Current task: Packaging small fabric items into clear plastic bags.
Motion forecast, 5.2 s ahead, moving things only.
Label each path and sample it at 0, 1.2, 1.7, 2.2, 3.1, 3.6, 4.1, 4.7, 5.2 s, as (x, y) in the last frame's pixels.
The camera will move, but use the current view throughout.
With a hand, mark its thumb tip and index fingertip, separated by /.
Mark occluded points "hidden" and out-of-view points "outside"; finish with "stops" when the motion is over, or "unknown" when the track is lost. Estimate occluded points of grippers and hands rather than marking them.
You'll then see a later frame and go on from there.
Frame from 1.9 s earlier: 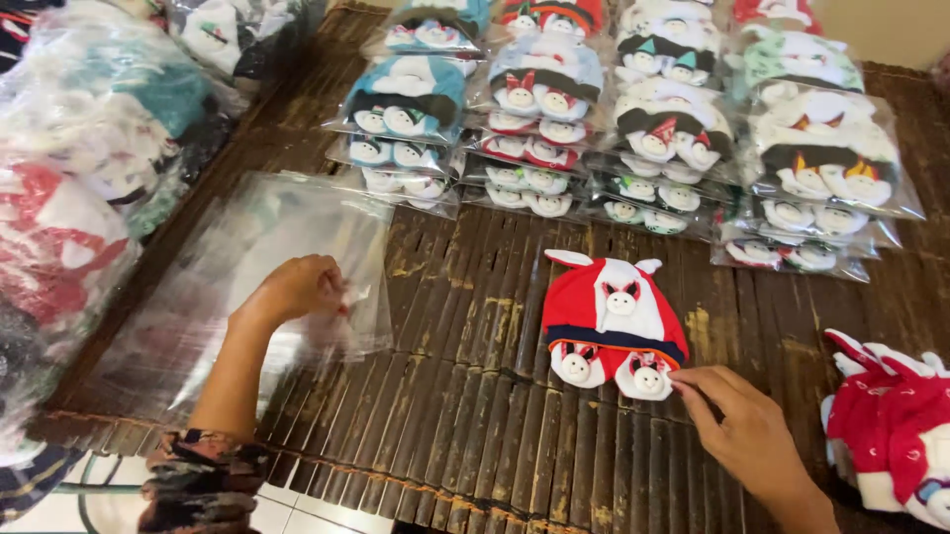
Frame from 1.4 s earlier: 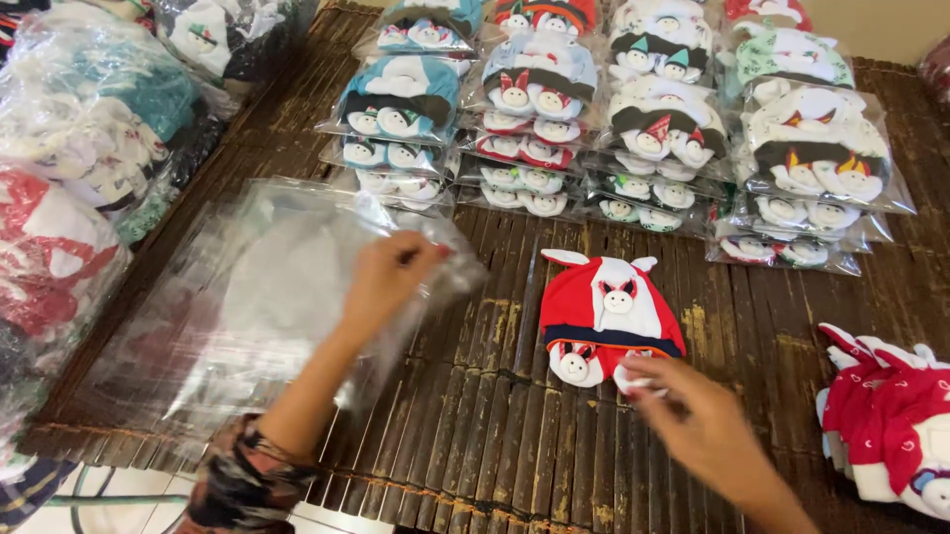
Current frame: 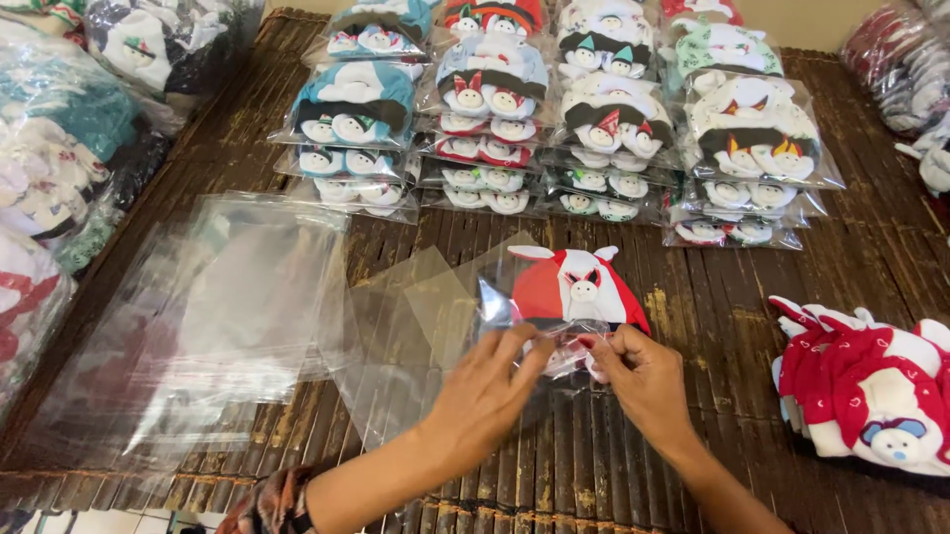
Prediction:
red and white baby hat and booties set: (579, 309) (576, 311) (653, 354) (772, 398) (643, 376) (606, 366) (600, 353) (593, 325) (594, 298)
clear plastic bag: (497, 334) (484, 325) (540, 212) (568, 275) (594, 274) (602, 283) (591, 294) (595, 305) (603, 291)
left hand: (507, 379)/(546, 337) (483, 295)/(480, 296) (590, 265)/(610, 257) (568, 349)/(591, 342) (581, 312)/(616, 302) (602, 349)/(620, 340) (598, 419)/(609, 340) (554, 378)/(564, 335) (539, 346)/(546, 333)
right hand: (593, 348)/(604, 371) (605, 318)/(631, 323) (691, 367)/(712, 332) (835, 471)/(869, 414) (687, 386)/(690, 362) (661, 389)/(646, 346) (645, 385)/(664, 341) (650, 378)/(660, 338) (643, 359)/(656, 334)

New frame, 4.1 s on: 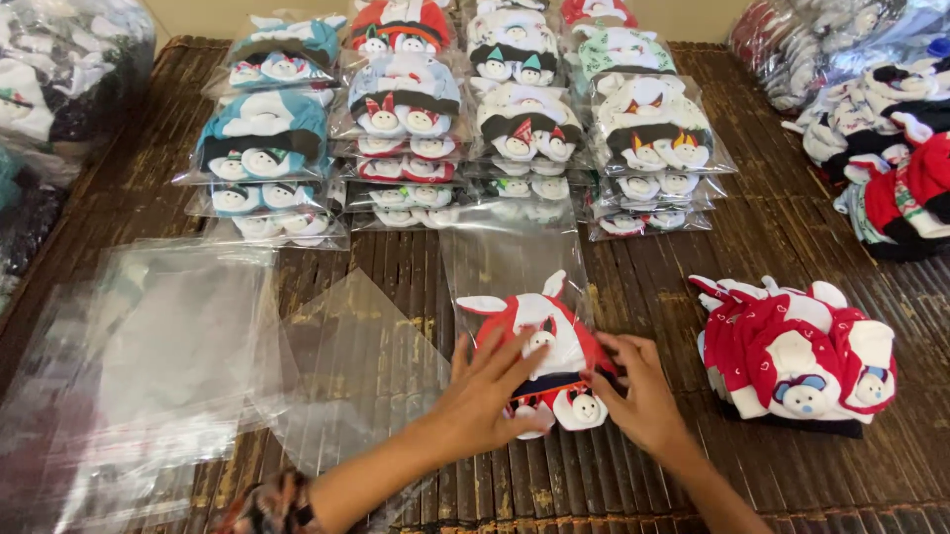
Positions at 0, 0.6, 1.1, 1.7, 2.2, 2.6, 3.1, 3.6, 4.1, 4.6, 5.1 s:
red and white baby hat and booties set: (540, 357) (531, 332) (529, 304) (531, 345) (528, 359) (514, 330) (509, 311) (508, 311) (510, 310) (516, 313) (512, 300)
clear plastic bag: (520, 304) (524, 314) (530, 299) (524, 330) (520, 343) (514, 339) (521, 339) (520, 343) (523, 347) (526, 343) (515, 309)
left hand: (544, 425)/(546, 345) (499, 390)/(503, 346) (481, 360)/(486, 346) (546, 406)/(563, 365) (547, 431)/(573, 396) (544, 431)/(574, 404) (560, 464)/(566, 410) (455, 365)/(447, 324) (458, 366)/(436, 320) (463, 382)/(460, 382) (443, 349)/(444, 343)
right hand: (587, 382)/(599, 337) (590, 375)/(595, 334) (583, 357)/(591, 330) (606, 430)/(609, 397) (532, 460)/(545, 431) (512, 400)/(508, 355) (524, 441)/(537, 365) (649, 388)/(632, 385) (602, 340)/(599, 348) (602, 356)/(604, 366) (603, 323)/(603, 332)

